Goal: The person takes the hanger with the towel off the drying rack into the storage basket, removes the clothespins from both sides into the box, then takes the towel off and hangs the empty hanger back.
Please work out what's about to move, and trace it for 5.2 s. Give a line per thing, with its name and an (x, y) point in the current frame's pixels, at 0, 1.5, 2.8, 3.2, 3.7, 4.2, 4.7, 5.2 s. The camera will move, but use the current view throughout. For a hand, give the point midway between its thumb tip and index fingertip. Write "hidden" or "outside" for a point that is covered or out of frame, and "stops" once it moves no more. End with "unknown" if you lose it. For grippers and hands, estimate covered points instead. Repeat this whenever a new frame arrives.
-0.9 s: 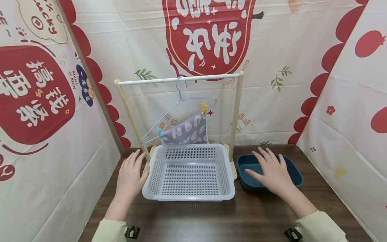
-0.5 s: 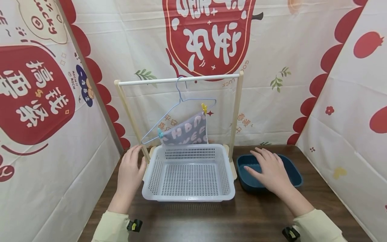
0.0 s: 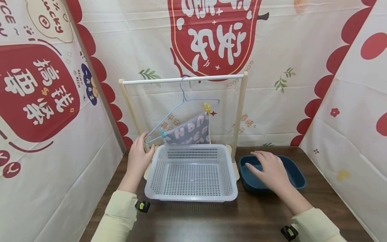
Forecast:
light blue wire hanger: (185, 101) (186, 101) (177, 91) (177, 93) (179, 100) (187, 115) (192, 124) (197, 130)
gray towel with pink letters: (190, 132) (191, 133) (190, 128) (188, 137) (188, 146) (191, 162) (194, 169) (196, 172)
yellow clothespin: (207, 108) (208, 108) (210, 99) (212, 103) (215, 112) (220, 130) (226, 140) (230, 147)
teal clothespin: (164, 134) (166, 134) (159, 130) (156, 134) (155, 141) (158, 152) (162, 159) (164, 163)
left hand: (157, 139) (165, 134) (156, 129) (153, 132) (151, 139) (155, 148) (159, 154) (160, 158)
right hand: (255, 159) (244, 153) (239, 144) stops

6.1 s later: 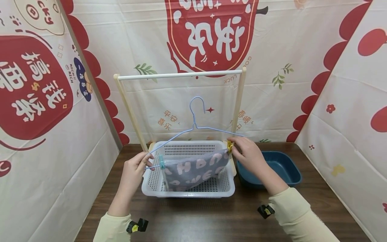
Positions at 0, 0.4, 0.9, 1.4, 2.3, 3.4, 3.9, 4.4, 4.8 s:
light blue wire hanger: (195, 128) (193, 127) (191, 127) (192, 128) (191, 125) (187, 115) (190, 118) (191, 120) (191, 122)
gray towel with pink letters: (194, 171) (193, 170) (192, 171) (193, 171) (193, 170) (193, 162) (195, 165) stops
yellow clothespin: (230, 146) (229, 146) (228, 147) (229, 150) (231, 149) (247, 157) (258, 163) (259, 167) (260, 170)
right hand: (236, 143) (235, 145) (236, 147) (238, 150) (242, 151) (258, 157) (268, 163) (268, 166) (268, 168)

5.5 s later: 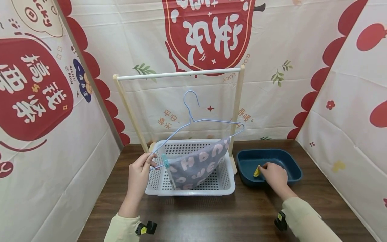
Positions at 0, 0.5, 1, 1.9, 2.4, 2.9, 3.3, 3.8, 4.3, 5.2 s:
light blue wire hanger: (192, 122) (192, 122) (192, 122) (191, 122) (192, 122) (192, 123) (194, 124) (197, 124) (200, 126) (204, 128)
gray towel with pink letters: (197, 167) (196, 167) (196, 166) (195, 166) (196, 167) (196, 168) (197, 169) (196, 170) (190, 173) (209, 165)
teal clothespin: (166, 163) (166, 163) (166, 162) (165, 162) (166, 163) (167, 165) (167, 165) (170, 165) (172, 166) (175, 165)
left hand: (162, 156) (162, 156) (162, 156) (161, 157) (161, 157) (162, 158) (163, 159) (165, 159) (167, 159) (170, 159)
right hand: (267, 170) (268, 172) (269, 170) (258, 161) (242, 162) (228, 161) (216, 162) (204, 165) (194, 166) (182, 163)

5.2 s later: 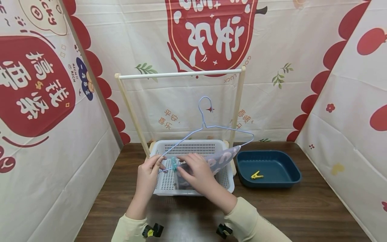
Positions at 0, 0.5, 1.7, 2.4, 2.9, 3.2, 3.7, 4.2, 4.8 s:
light blue wire hanger: (204, 128) (204, 127) (207, 129) (201, 126) (197, 125) (195, 124) (193, 124) stops
gray towel with pink letters: (209, 165) (209, 165) (208, 166) (196, 171) (196, 167) stops
teal clothespin: (175, 164) (174, 163) (177, 164) (192, 162) (214, 158) (226, 158) (242, 160) (257, 160) (270, 164)
left hand: (171, 159) (171, 158) (173, 158) (167, 158) (163, 157) (162, 158) (161, 158) stops
right hand: (183, 163) (179, 161) (184, 161) (201, 159) (224, 155) (236, 155) (251, 156) (264, 157) (274, 164)

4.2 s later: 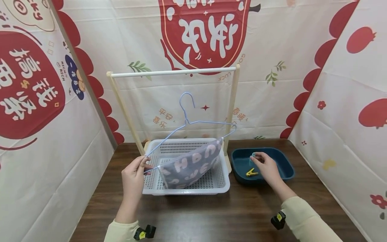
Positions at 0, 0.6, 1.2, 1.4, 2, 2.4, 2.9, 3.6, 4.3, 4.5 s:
teal clothespin: (252, 158) (264, 161) (265, 168) (264, 170) stops
right hand: (259, 155) (268, 161) (270, 167) (271, 167) (270, 163) (267, 160) (257, 156) (232, 156) (211, 157) (208, 156)

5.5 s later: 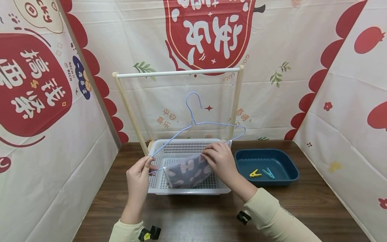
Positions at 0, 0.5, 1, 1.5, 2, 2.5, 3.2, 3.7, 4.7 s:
light blue wire hanger: (193, 124) (191, 124) (191, 126) (190, 126) (190, 127) (189, 127) (187, 128) (185, 129) (174, 129)
gray towel with pink letters: (193, 169) (192, 168) (194, 165) (198, 162) (200, 162) (202, 161) (203, 157) (204, 151) (204, 148)
left hand: (160, 159) (159, 159) (160, 160) (160, 160) (159, 159) (158, 159) (156, 159) (156, 160) (150, 159)
right hand: (208, 154) (209, 150) (216, 144) (220, 139) (217, 135) (217, 136) (214, 134) (221, 127) (225, 128)

